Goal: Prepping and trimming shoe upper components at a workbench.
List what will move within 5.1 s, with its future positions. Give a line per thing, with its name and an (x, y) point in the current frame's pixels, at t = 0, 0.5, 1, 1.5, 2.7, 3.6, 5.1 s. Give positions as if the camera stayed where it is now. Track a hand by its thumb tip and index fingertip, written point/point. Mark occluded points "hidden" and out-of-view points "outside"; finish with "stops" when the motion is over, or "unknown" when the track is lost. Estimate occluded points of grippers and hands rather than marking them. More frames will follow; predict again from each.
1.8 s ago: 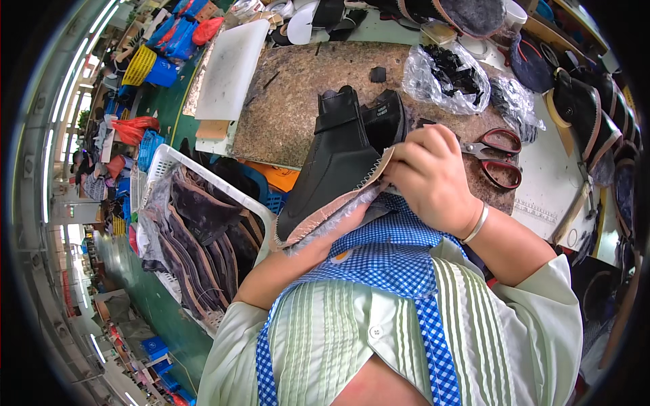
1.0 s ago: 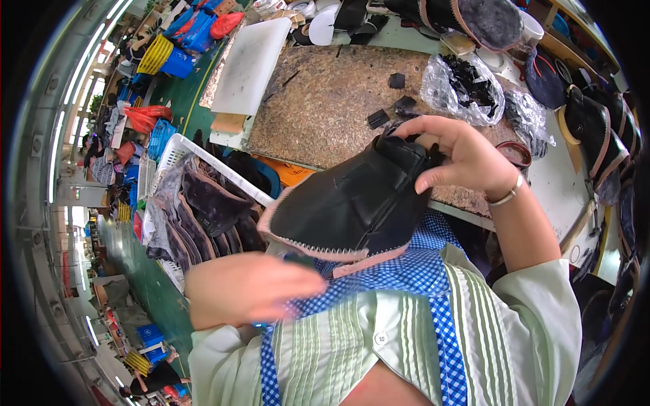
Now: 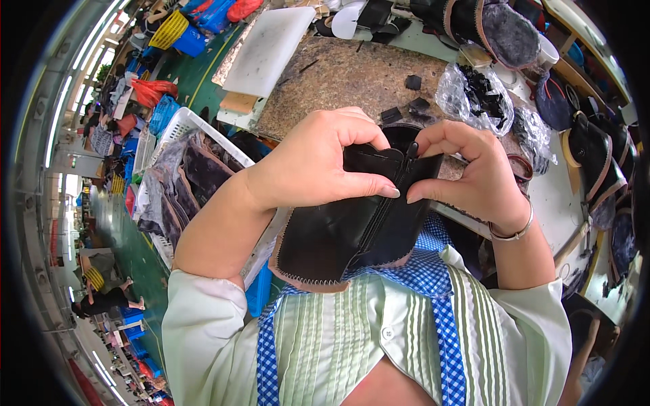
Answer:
black leather boot upper with fur lining: (350, 221) (376, 158) (386, 106) (385, 105) (376, 119) (374, 113) (353, 197)
left hand: (383, 192)/(378, 163) (398, 79)/(402, 82) (352, 133)/(362, 124) (392, 140)/(387, 127) (362, 159)/(363, 154) (358, 157)/(360, 149) (363, 153)/(375, 109)
right hand: (413, 194)/(420, 152) (413, 152)/(418, 141) (407, 111)/(415, 104) (399, 116)/(410, 117) (385, 140)/(393, 137) (389, 144)/(387, 133) (416, 164)/(412, 126)

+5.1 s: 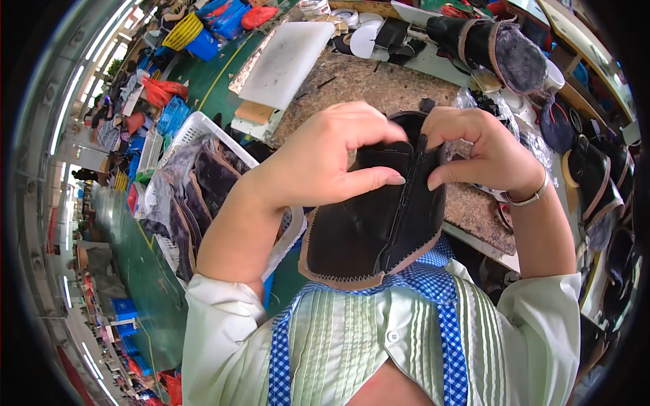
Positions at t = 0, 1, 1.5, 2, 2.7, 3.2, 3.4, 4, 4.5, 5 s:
black leather boot upper with fur lining: (374, 215) (380, 222) (393, 132) (384, 219) (386, 225) (392, 224) (391, 220) (385, 220) (378, 221) (380, 223)
left hand: (386, 176)/(400, 136) (398, 189)/(394, 167) (366, 81)/(346, 76) (285, 272)/(321, 224) (423, 193)/(424, 170) (407, 174)/(407, 159) (410, 181)/(413, 153) (410, 154)/(409, 143) (404, 173)/(403, 168) (395, 193)/(406, 159)
right hand: (432, 187)/(430, 153) (434, 171)/(431, 158) (425, 157)/(421, 128) (438, 194)/(444, 144) (453, 190)/(455, 181) (451, 170)/(457, 160) (459, 171)/(462, 159) (450, 178)/(448, 164) (438, 178)/(435, 167) (436, 183)/(434, 171)

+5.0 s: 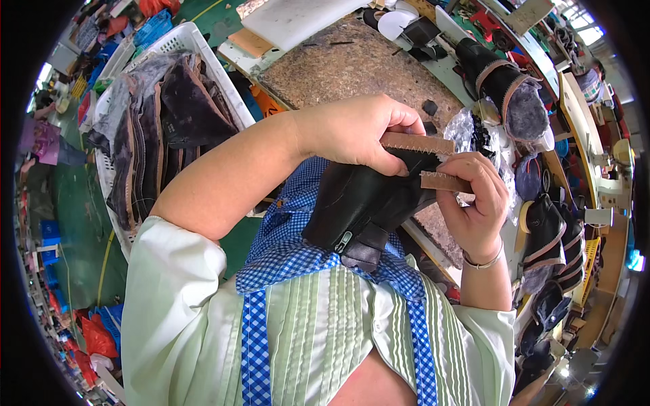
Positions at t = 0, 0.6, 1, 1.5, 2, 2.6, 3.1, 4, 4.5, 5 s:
black leather boot upper with fur lining: (371, 201) (369, 203) (373, 206) (367, 210) (375, 208) (384, 204) (378, 225) (378, 223) (380, 228) (385, 228)
left hand: (397, 177)/(417, 149) (402, 180)/(423, 155) (402, 189)/(423, 160) (399, 195)/(414, 168) (417, 197)/(432, 180) (431, 185)/(438, 177) (429, 200)/(434, 195) (409, 214)/(435, 186) (412, 224)/(434, 188) (421, 226)/(436, 197)
right hand: (441, 183)/(449, 171) (449, 179)/(455, 163) (444, 179)/(451, 164) (440, 171)/(440, 164) (440, 165)/(446, 161) (443, 165)/(459, 152) (452, 201)/(451, 178) (449, 199)/(452, 171) (449, 197)/(457, 171) (451, 198)/(454, 187)

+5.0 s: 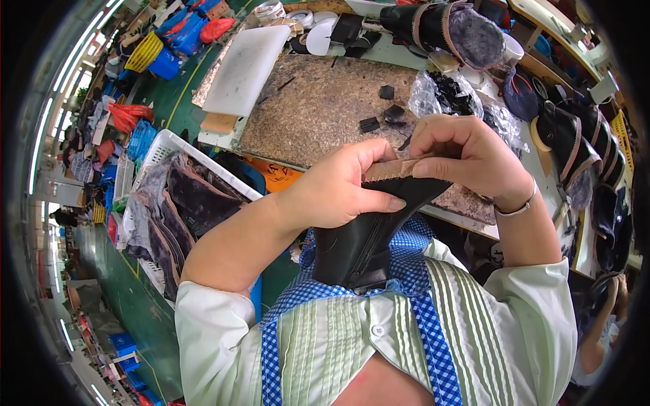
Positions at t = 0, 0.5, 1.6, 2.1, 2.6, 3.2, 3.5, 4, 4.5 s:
black leather boot upper with fur lining: (366, 228) (365, 223) (348, 103) (337, 116) (321, 115) (335, 120) (340, 210) (341, 209) (332, 225)
red-handled scissors: hidden hidden hidden (491, 178) (491, 178) (491, 178) (491, 178) (470, 170) (449, 182)
left hand: (399, 211)/(402, 177) (400, 203)/(403, 173) (270, 135)/(252, 117) (277, 116)/(282, 105) (255, 110)/(253, 93) (207, 131)/(210, 125) (352, 157)/(357, 125) (323, 143)/(324, 167) (340, 194)/(359, 163)
right hand: (415, 170)/(413, 158) (416, 175)/(416, 161) (439, 98)/(429, 94) (425, 113)/(419, 107) (418, 124)/(417, 130) (436, 117)/(436, 117) (377, 141)/(382, 140) (493, 188)/(486, 163) (452, 204)/(472, 161)

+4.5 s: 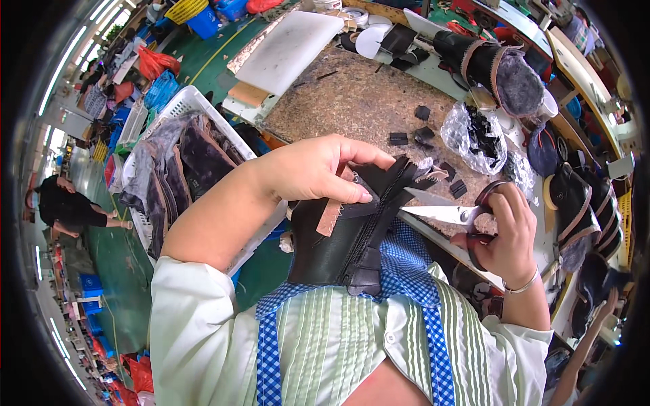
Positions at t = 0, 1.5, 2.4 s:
black leather boot upper with fur lining: (347, 228) (340, 219) (106, 128)
red-handled scissors: (469, 217) (484, 206) hidden
left hand: (364, 201)/(387, 175) (361, 208)/(375, 179) (121, 145)/(122, 139)
right hand: (460, 236)/(490, 202) (502, 224)/(509, 202) (399, 166)/(393, 146)

